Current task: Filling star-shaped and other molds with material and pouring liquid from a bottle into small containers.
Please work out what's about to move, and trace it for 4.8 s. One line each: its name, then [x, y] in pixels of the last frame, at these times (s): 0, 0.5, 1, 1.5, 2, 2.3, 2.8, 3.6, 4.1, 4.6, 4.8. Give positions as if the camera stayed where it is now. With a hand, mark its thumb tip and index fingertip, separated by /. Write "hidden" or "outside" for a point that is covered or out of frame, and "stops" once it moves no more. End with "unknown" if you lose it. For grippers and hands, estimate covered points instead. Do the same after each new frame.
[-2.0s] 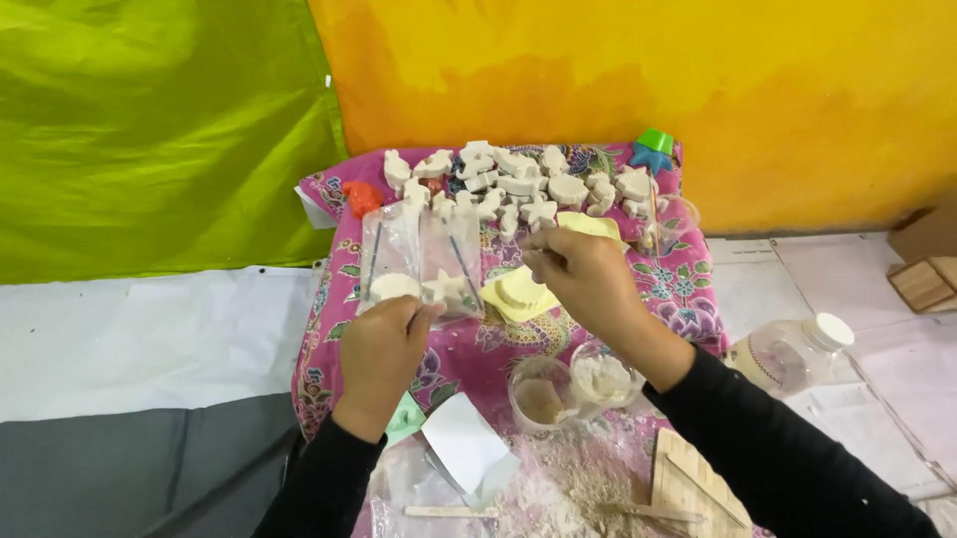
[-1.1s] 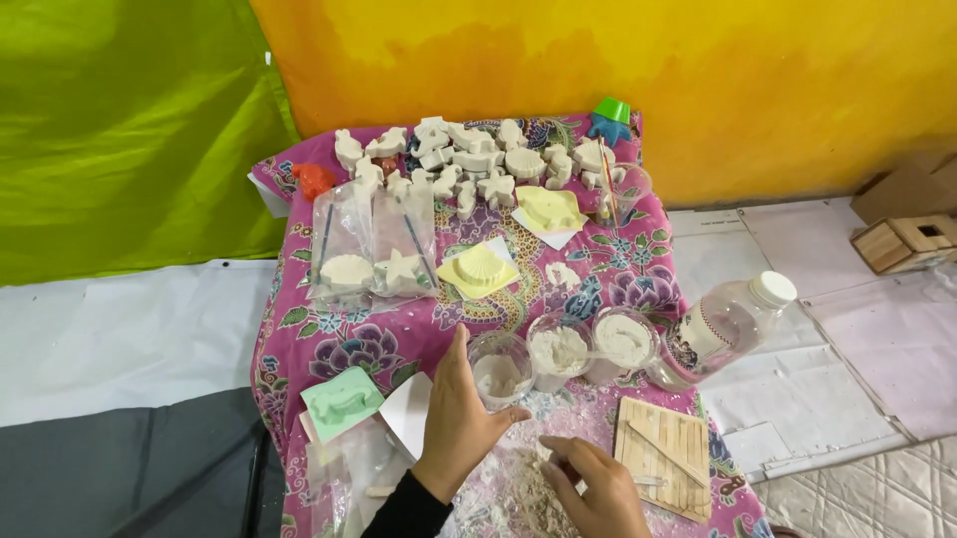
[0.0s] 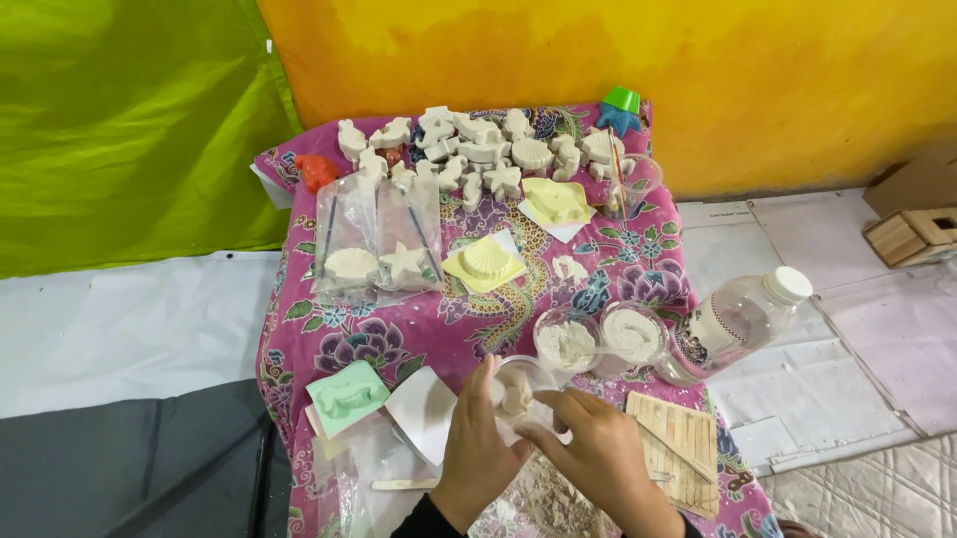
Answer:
clear plastic cup with plaster residue: [520, 396] [504, 373] stops
yellow shell mold: [484, 263] [473, 265] [478, 238] [527, 313] [532, 448] [549, 427] [558, 437] [555, 438] [551, 447] [552, 457] [554, 454]
white paper square: [505, 241] [518, 287] [531, 336] [545, 388] [557, 496] [566, 477] [556, 477] [564, 473] [575, 448] [585, 456] [595, 462]
left hand: [533, 435]/[489, 359] [533, 415]/[471, 344] [507, 421]/[443, 352] [472, 430]/[458, 375] [544, 494]/[545, 469] [556, 470]/[555, 445] [523, 449]/[539, 439] [532, 447]/[549, 439] [537, 441]/[549, 440] [532, 434]/[546, 441] [529, 431]/[543, 435]
right hand: [526, 426]/[543, 399] [486, 275]/[477, 235] [497, 252]/[487, 224] [581, 356]/[552, 354] [602, 443]/[589, 444] [590, 449]/[589, 434] [583, 468]/[581, 457] [556, 489]/[572, 487] [562, 477]/[567, 476] [601, 470]/[597, 470] [617, 464]/[608, 468]

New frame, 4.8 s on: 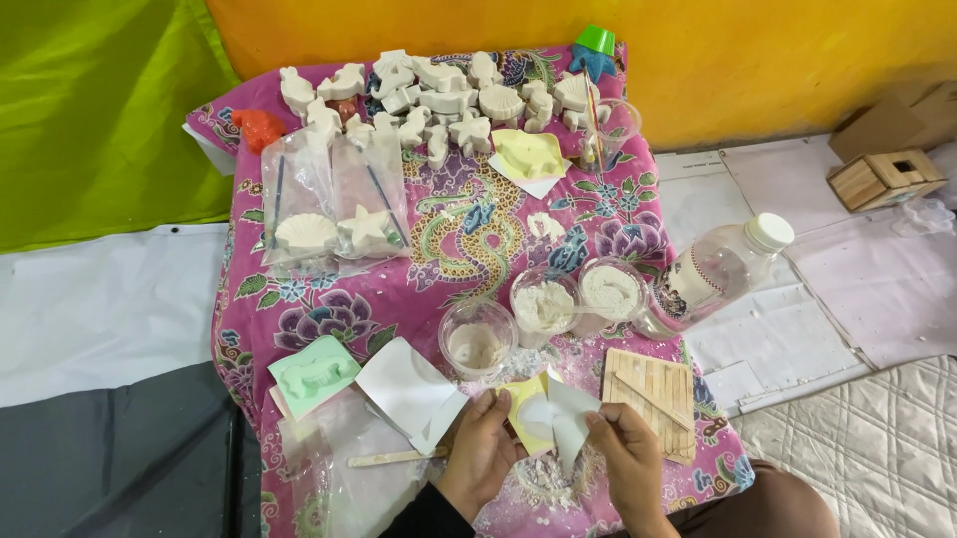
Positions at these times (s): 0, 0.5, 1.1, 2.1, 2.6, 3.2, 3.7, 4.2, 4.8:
yellow shell mold: [531, 414] [502, 394] [512, 397] [529, 379] [535, 405] [535, 403] [540, 413] [544, 411] [536, 412]
white paper square: [571, 418] [540, 414] [539, 415] [544, 430] [630, 376] [638, 375] [636, 376] [648, 383] [626, 381]
left hand: [505, 393]/[519, 396] [496, 394]/[514, 390] [517, 416]/[522, 390] [500, 397]/[512, 382] [526, 416]/[520, 389] [526, 421]/[519, 380] [527, 429]/[524, 400] [526, 415]/[534, 398] [519, 409]/[524, 386]
right hand: [593, 418]/[584, 423] [582, 420]/[586, 404] [567, 431]/[570, 427] [601, 442]/[597, 436] [667, 389]/[673, 377] [599, 435]/[601, 425] [666, 409]/[676, 402] [693, 453]/[685, 417] [645, 430]/[647, 431]

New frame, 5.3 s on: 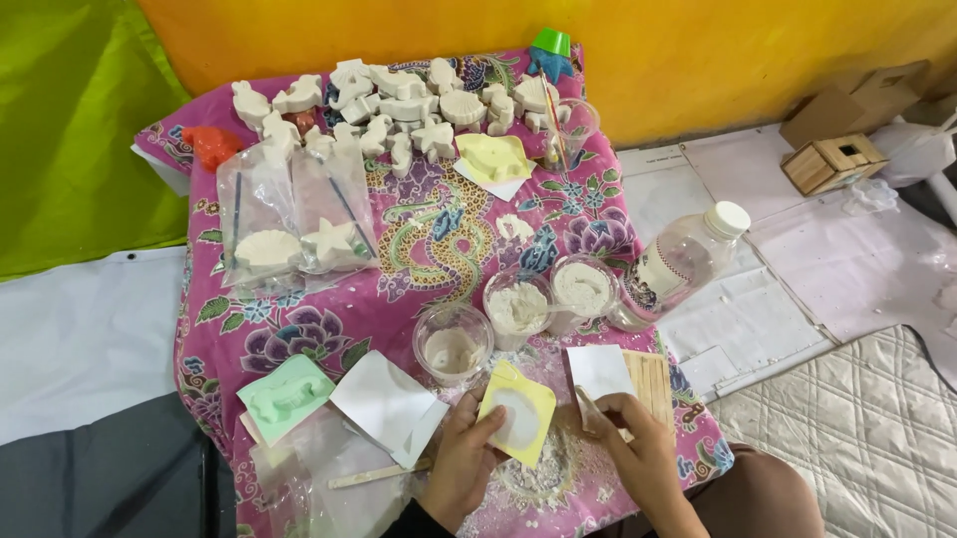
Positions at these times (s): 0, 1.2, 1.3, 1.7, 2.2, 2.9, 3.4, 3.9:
plaster-stained wooden stick: [589, 403] [522, 400] [521, 396] [525, 394] [520, 402] [520, 397] [515, 414] [515, 397]
left hand: [500, 413]/[502, 387] [513, 441]/[502, 384] stops
right hand: [590, 418]/[591, 413] [554, 411]/[543, 400] [550, 411]/[541, 397] [546, 403]/[541, 385] [543, 408]/[535, 397] [544, 406]/[536, 394] [546, 417]/[530, 408] [542, 400]/[531, 390]

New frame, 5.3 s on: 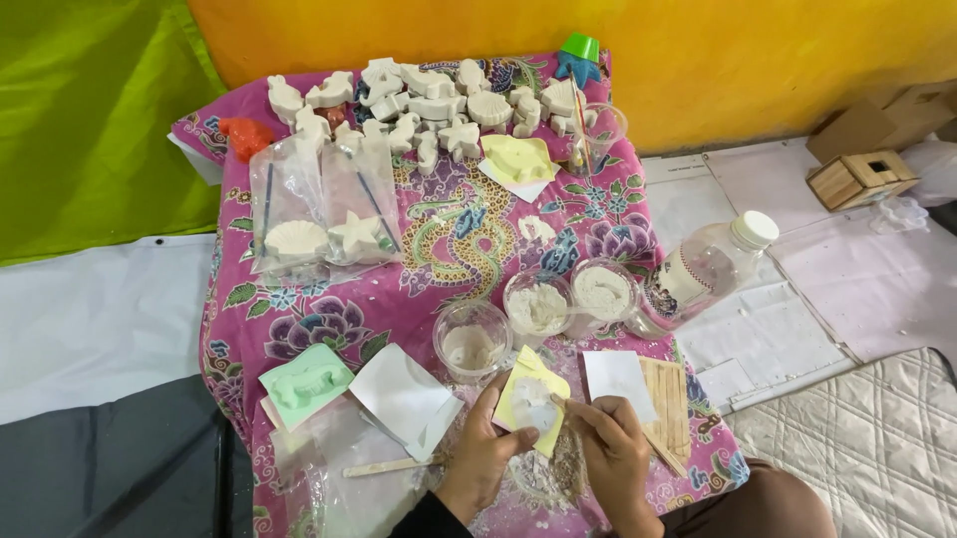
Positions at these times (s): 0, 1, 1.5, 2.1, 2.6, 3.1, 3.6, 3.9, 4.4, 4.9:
plaster-stained wooden stick: [561, 402] [552, 406] [546, 398] [546, 401] [546, 406] [548, 413] [551, 418] [553, 411] [553, 406] [543, 400]
left hand: [537, 437]/[517, 374] [539, 442]/[522, 379] [543, 448]/[528, 387] [539, 453]/[533, 388] [541, 449]/[533, 387] [539, 445]/[523, 382] [541, 437]/[518, 375] [539, 439]/[520, 377] [539, 435]/[516, 376] [542, 444]/[526, 385]
right hand: [576, 421]/[572, 405] [560, 419]/[557, 408] [555, 412]/[553, 399] [561, 412]/[552, 402] [563, 414]/[555, 405] [566, 422]/[557, 415] [564, 430]/[557, 421] [564, 428]/[560, 414] [566, 426]/[561, 409] [561, 413]/[549, 401]

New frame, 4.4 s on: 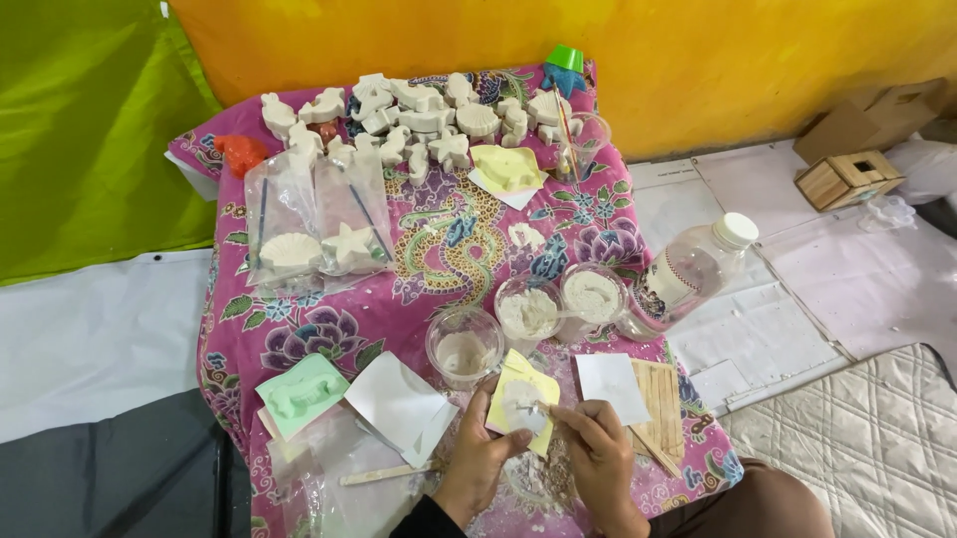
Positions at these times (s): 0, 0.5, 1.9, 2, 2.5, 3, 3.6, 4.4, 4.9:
yellow shell mold: [523, 402] [526, 413] [524, 405] [529, 407] [532, 423] [525, 419] [523, 412] [521, 403] [527, 405]
plaster-stained wooden stick: [546, 408] [535, 402] [582, 412] [583, 412] [566, 385] [553, 414] [556, 403] [552, 408] [534, 417]
left hand: [531, 437]/[508, 379] [534, 446]/[518, 388] [509, 408]/[506, 374] [518, 414]/[511, 378] [523, 431]/[518, 402] [521, 425]/[517, 402] [516, 422]/[507, 393] [512, 416]/[504, 390] [519, 440]/[515, 396]
right hand: [559, 427]/[553, 410] [553, 415]/[541, 403] [560, 426]/[573, 395] [555, 425]/[562, 390] [576, 398]/[563, 368] [571, 423]/[560, 413] [569, 418]/[565, 402] [564, 424]/[559, 413] [548, 437]/[541, 421]

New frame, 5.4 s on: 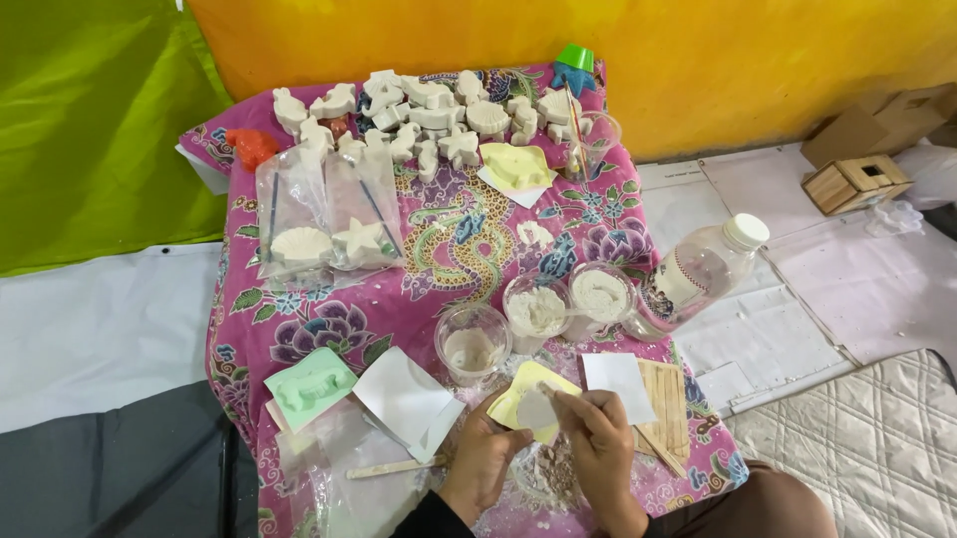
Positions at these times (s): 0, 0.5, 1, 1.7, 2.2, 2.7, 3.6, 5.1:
plaster-stained wooden stick: [549, 393] [536, 404] [537, 417] [526, 411] [535, 397] [529, 409] [538, 406] [533, 422]
left hand: [527, 441]/[519, 388] [528, 441]/[523, 392] [523, 434]/[513, 383] [523, 434]/[518, 385] [524, 437]/[518, 386] [522, 437]/[512, 384] [526, 436]/[514, 389] [506, 404]/[510, 381]
right hand: [563, 415]/[557, 397] [550, 421]/[542, 409] [561, 438]/[547, 426] [549, 430]/[534, 416] [559, 420]/[545, 400] [549, 430]/[537, 411] [558, 426]/[548, 416] [550, 440]/[544, 428]

